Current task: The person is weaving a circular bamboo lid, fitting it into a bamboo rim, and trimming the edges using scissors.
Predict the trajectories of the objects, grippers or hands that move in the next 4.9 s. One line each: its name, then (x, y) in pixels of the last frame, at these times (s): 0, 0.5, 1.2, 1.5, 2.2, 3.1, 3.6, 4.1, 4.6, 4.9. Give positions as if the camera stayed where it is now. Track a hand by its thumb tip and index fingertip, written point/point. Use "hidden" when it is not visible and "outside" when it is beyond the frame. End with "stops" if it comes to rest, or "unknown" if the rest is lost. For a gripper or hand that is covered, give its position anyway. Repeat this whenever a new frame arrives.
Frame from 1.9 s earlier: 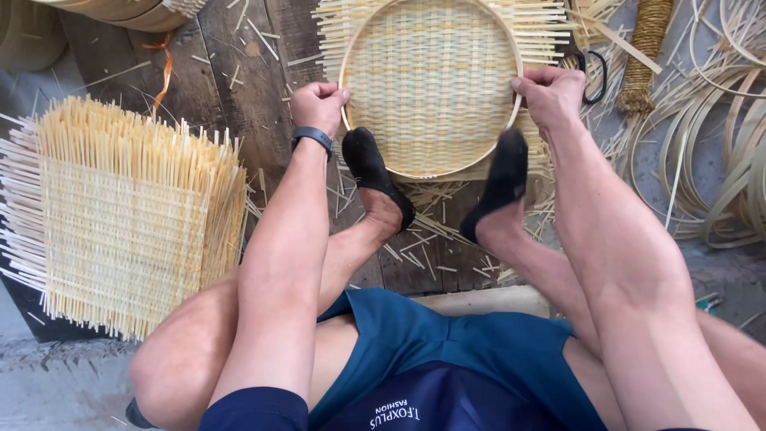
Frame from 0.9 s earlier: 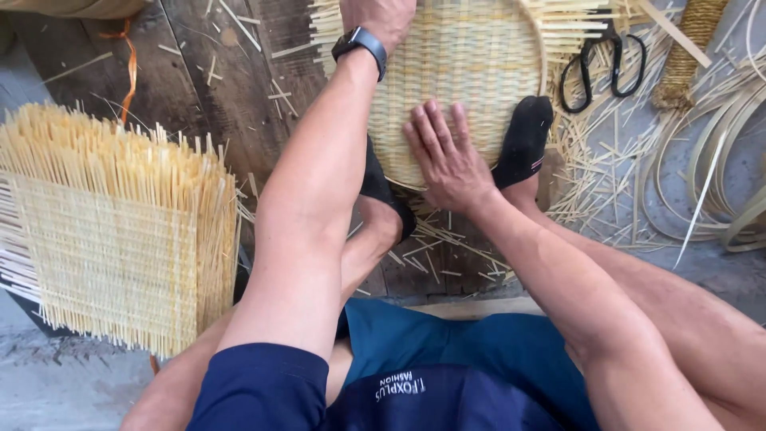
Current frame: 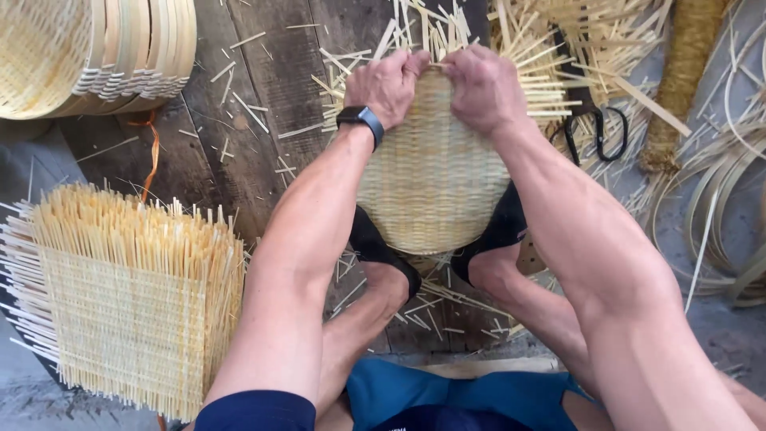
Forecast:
round woven bamboo lid: (433, 156) (432, 154) (425, 163) (420, 167) (435, 134) (425, 160) (413, 157) (414, 164) (412, 170) (424, 168)
thin bamboo rim hoop: (433, 158) (432, 156) (427, 163) (420, 167) (435, 133) hidden hidden hidden hidden hidden
round dark wooden mold: hidden hidden hidden hidden hidden (425, 157) (413, 155) (413, 163) (412, 169) (423, 165)
large black scissors: (578, 98) (578, 98) (578, 98) (578, 98) (578, 98) (575, 99) (583, 149) (531, 119) (559, 157) (532, 162)
left hand: (424, 52)/(405, 76) (417, 47)/(403, 75) (337, 112)/(352, 136) (335, 111)/(348, 136) (347, 121)/(347, 121) (436, 141)/(359, 144) (447, 169)/(371, 125) (438, 198)/(389, 119) (440, 202)/(401, 120) (459, 192)/(403, 121)
right hand: (451, 66)/(449, 71) (485, 63)/(476, 109) (347, 95)/(386, 97) (399, 57)/(415, 42) (510, 138)/(520, 140) (566, 142)/(592, 121) (541, 193)/(554, 200) (502, 163)/(507, 185) (527, 196)/(553, 211) (525, 183)/(569, 180)

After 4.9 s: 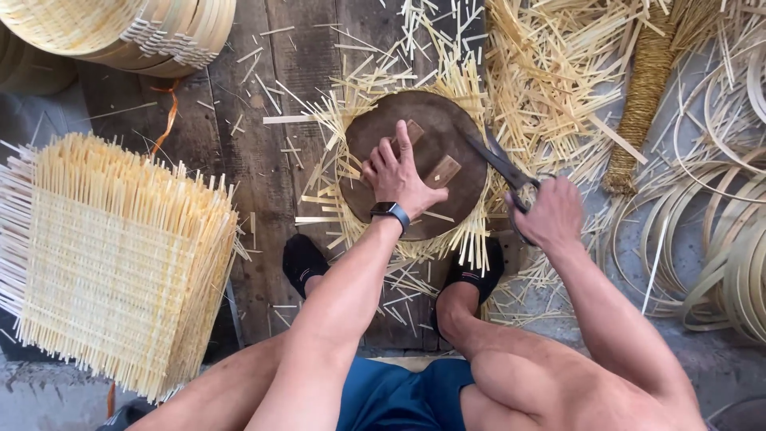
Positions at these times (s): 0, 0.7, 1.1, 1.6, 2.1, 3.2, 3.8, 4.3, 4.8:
round woven bamboo lid: (413, 168) (412, 176) (415, 177) (416, 177) (413, 181) (415, 183) (409, 181) stops
round dark wooden mold: (413, 165) (413, 175) (415, 176) (416, 176) (413, 180) (415, 182) (409, 181) stops
large black scissors: (512, 175) (540, 152) (489, 139) (487, 135) (482, 135) (485, 135) (493, 138) (491, 137) (501, 150)
left hand: (443, 195)/(399, 120) (426, 211)/(408, 126) (420, 220)/(422, 133) (454, 202)/(446, 154) (453, 197)/(450, 178) (447, 197)/(418, 135) (429, 212)/(438, 150) (422, 213)/(442, 162) (419, 211)/(451, 174)
right hand: (504, 194)/(544, 195) (557, 168)/(570, 174) (516, 170)/(542, 150) (501, 151)/(527, 142) (502, 149)/(526, 142) (501, 155)/(531, 135) (513, 150)/(534, 153) (508, 150)/(533, 155) (512, 163)/(528, 138)

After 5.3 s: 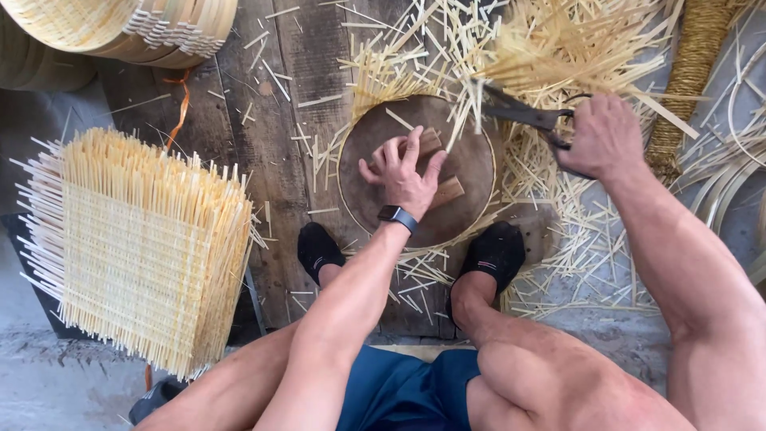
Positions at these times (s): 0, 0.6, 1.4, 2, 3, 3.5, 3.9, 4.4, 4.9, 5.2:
large black scissors: (534, 117) (509, 121) (557, 116) (560, 73) (625, 197) (598, 156) (578, 125) stops
bunch of bamboo offcuts: (574, 50) (574, 50) (574, 50) (574, 50) (574, 50) outside hidden hidden hidden hidden
left hand: (445, 157)/(422, 128) (467, 177)/(456, 152) (464, 213)/(454, 191) (461, 234)/(447, 211) (454, 226)/(441, 217) (448, 227)/(432, 216) (439, 115)/(437, 96) (463, 118)/(448, 113) (347, 140)/(342, 139) (350, 146)/(343, 143)
right hand: (550, 138)/(587, 123) (508, 137)/(555, 117) (548, 132)/(595, 135) (567, 98)/(596, 91) (625, 208)/(652, 206) outside/(762, 1) (559, 173)/(596, 163) (482, 176)/(489, 178) (475, 201)/(489, 217) (473, 204)/(490, 220)

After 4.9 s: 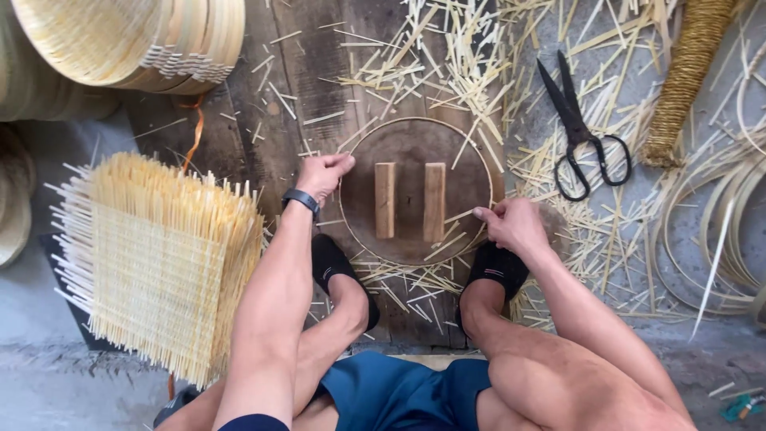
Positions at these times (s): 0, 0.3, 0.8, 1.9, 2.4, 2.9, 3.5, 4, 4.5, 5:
round woven bamboo lid: (415, 192) (414, 195) (417, 181) (434, 100) (509, 102) (354, 98) (409, 159) (410, 159) (411, 153) (418, 133)
round dark wooden mold: (415, 192) (415, 194) (419, 178) (451, 117) (501, 118) (491, 197) (426, 145) stops
left hand: (351, 157)/(347, 156) (354, 162)/(347, 160) (360, 218)/(372, 221) (387, 183)/(364, 132) (445, 132)/(442, 96) (237, 78)/(254, 70) (313, 117)/(330, 117) (349, 97)/(348, 90) (411, 150)/(389, 119) (421, 226)/(433, 205)
right hand: (477, 211)/(492, 226) (475, 214)/(493, 230) (485, 205)/(487, 202) (449, 156)/(451, 134) (482, 143)/(468, 123) (503, 214)/(481, 197) (505, 186)/(500, 167) (499, 175)/(492, 173) (494, 190)/(486, 187) (483, 229)/(485, 226)

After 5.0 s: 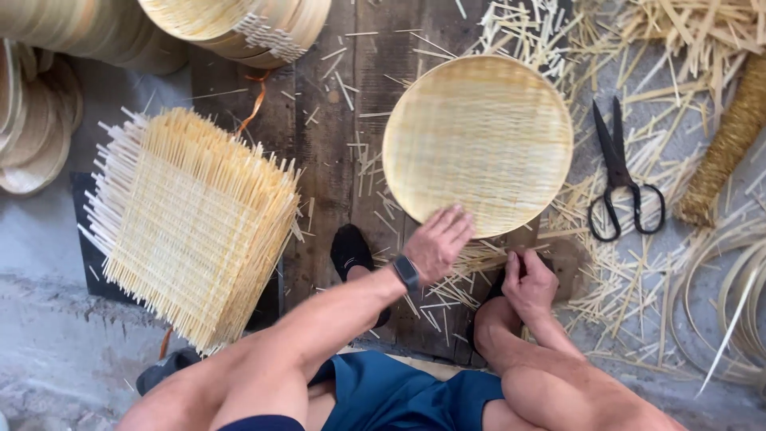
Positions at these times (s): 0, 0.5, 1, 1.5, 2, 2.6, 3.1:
round woven bamboo lid: (478, 146) outside outside (205, 8) stops
square woven bamboo mat: (189, 230) (189, 230) (189, 230) (191, 227) (191, 229) (132, 178) (475, 169)
left hand: (453, 237)/(469, 219) (239, 11)/(256, 1) (253, 23)/outside (243, 271)/(201, 235) (236, 282)/(193, 246) (99, 252)/(103, 233) (442, 261)/(462, 241)
right hand: (510, 253)/(511, 251) (509, 254)/(511, 253) (508, 255)/(510, 253) (508, 255)/(510, 254) (505, 255)/(507, 254) (517, 253)/(516, 253) (560, 191)/(555, 183)

